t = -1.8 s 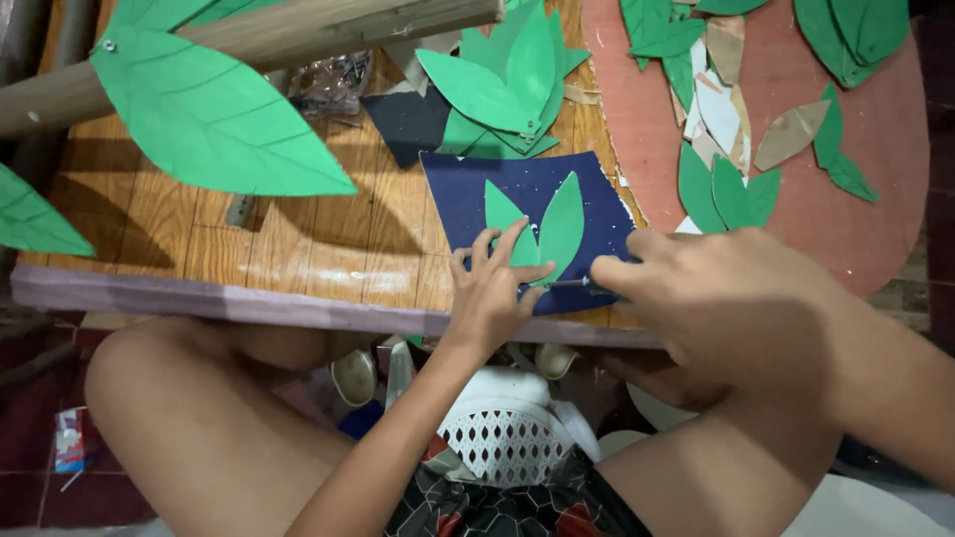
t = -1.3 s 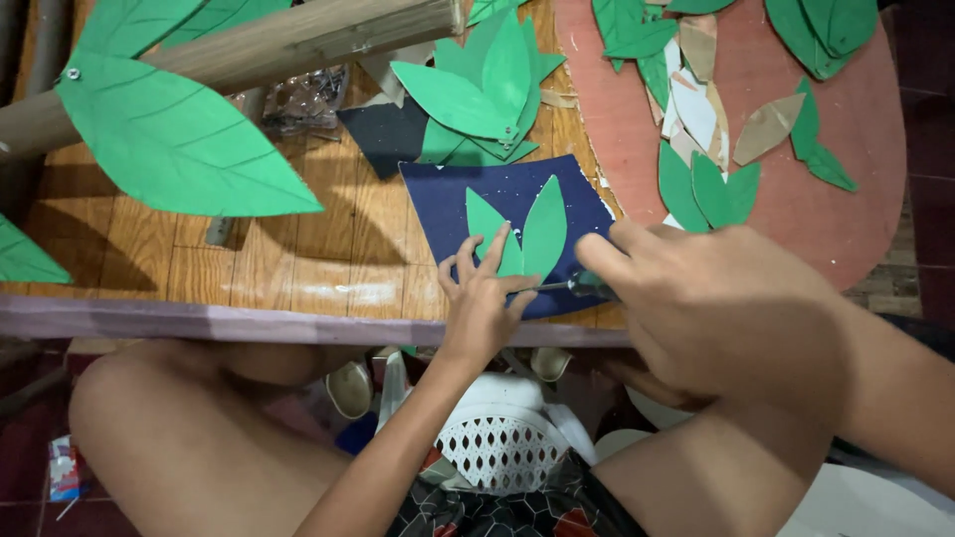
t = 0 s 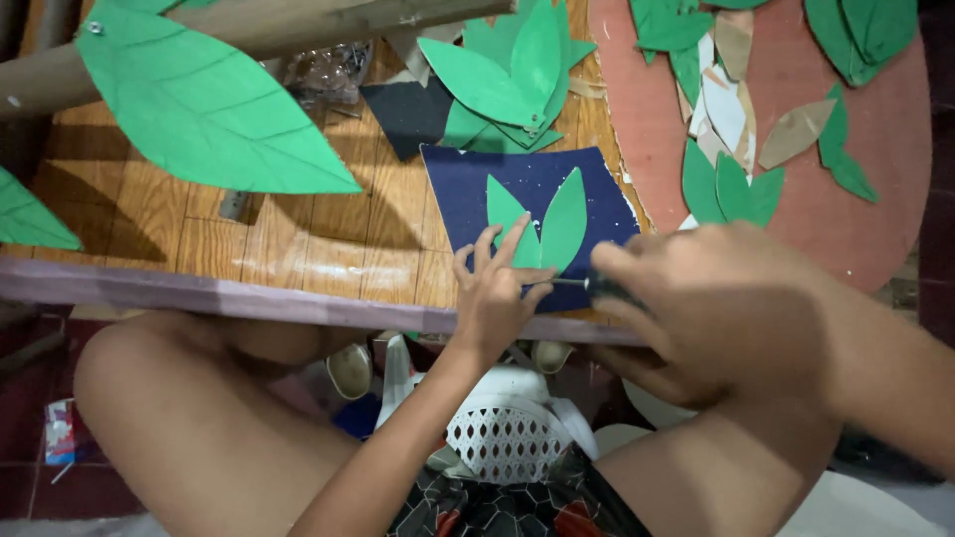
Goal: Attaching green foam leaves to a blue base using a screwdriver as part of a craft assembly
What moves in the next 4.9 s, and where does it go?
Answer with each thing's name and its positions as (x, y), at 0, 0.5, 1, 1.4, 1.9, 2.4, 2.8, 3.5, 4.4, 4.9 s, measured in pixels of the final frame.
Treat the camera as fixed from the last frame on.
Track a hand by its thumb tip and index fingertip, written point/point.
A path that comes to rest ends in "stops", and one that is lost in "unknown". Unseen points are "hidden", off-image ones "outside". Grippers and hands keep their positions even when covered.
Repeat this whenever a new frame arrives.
green-handled screwdriver: (597, 283) (603, 288) (599, 291) (593, 287) (586, 286) (573, 286) (569, 279) (580, 283) (608, 271) (601, 272)
right hand: (590, 346)/(625, 288) (612, 347)/(644, 297) (658, 329)/(646, 312) (628, 314)/(622, 294) (621, 305)/(612, 283) (635, 311)/(622, 312) (608, 347)/(619, 306) (605, 345)/(615, 298) (650, 315)/(653, 289) (636, 323)/(655, 291)

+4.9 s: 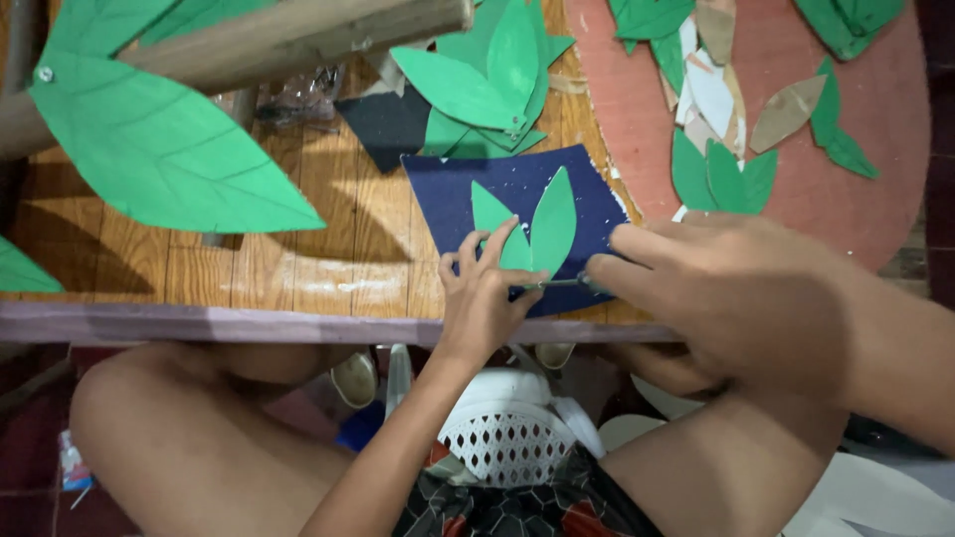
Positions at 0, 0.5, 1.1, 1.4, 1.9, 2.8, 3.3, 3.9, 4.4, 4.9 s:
green-handled screwdriver: (586, 280) (575, 294) (602, 292) (594, 293) (586, 289) (593, 283) (597, 279) (595, 292) (586, 284) (595, 282)
right hand: (625, 332)/(642, 298) (606, 344)/(617, 307) (604, 323)/(667, 297) (633, 343)/(646, 316) (621, 327)/(640, 300) (615, 327)/(613, 281) (636, 331)/(640, 284) (593, 317)/(640, 311) (574, 327)/(638, 279) (632, 331)/(653, 286)

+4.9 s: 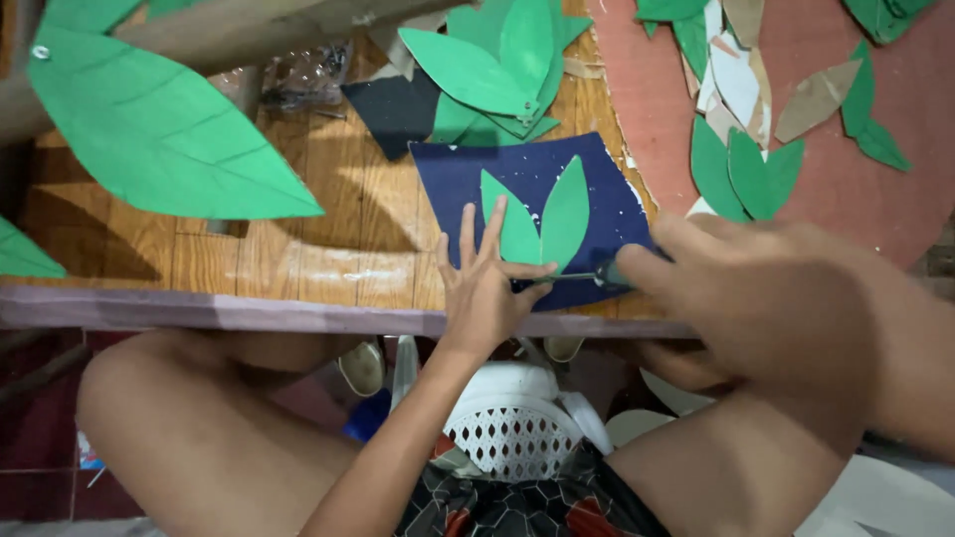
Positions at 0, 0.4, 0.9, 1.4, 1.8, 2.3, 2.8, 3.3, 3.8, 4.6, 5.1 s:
green-handled screwdriver: (607, 276) (591, 282) (588, 287) (598, 281) (608, 276) (610, 271) (602, 288) (586, 296) (590, 293) (609, 284) (600, 290)
right hand: (645, 327)/(668, 282) (626, 351)/(633, 304) (636, 348)/(634, 303) (619, 343)/(649, 283) (606, 316)/(676, 277) (617, 297)/(666, 264) (640, 366)/(629, 301) (657, 338)/(647, 324) (631, 362)/(630, 307) (613, 319)/(666, 289) (592, 321)/(669, 289)

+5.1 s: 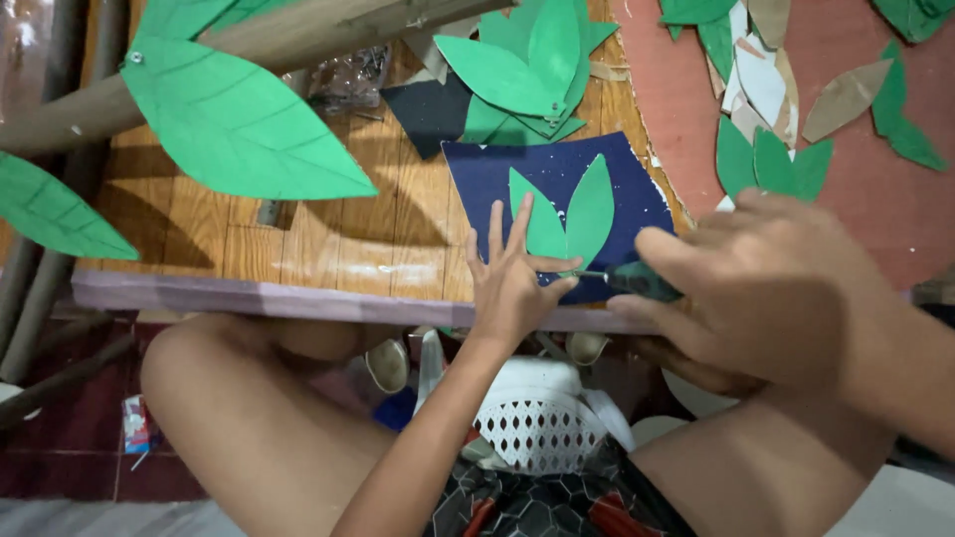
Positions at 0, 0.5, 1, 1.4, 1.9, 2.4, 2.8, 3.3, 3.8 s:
right hand: (616, 307)/(691, 276) (668, 334)/(668, 290) (635, 331)/(663, 300) (682, 342)/(682, 297) (682, 333)/(673, 300) (675, 330)/(664, 302) (688, 349)/(663, 301) (673, 340)/(677, 306) (693, 304)/(653, 297)

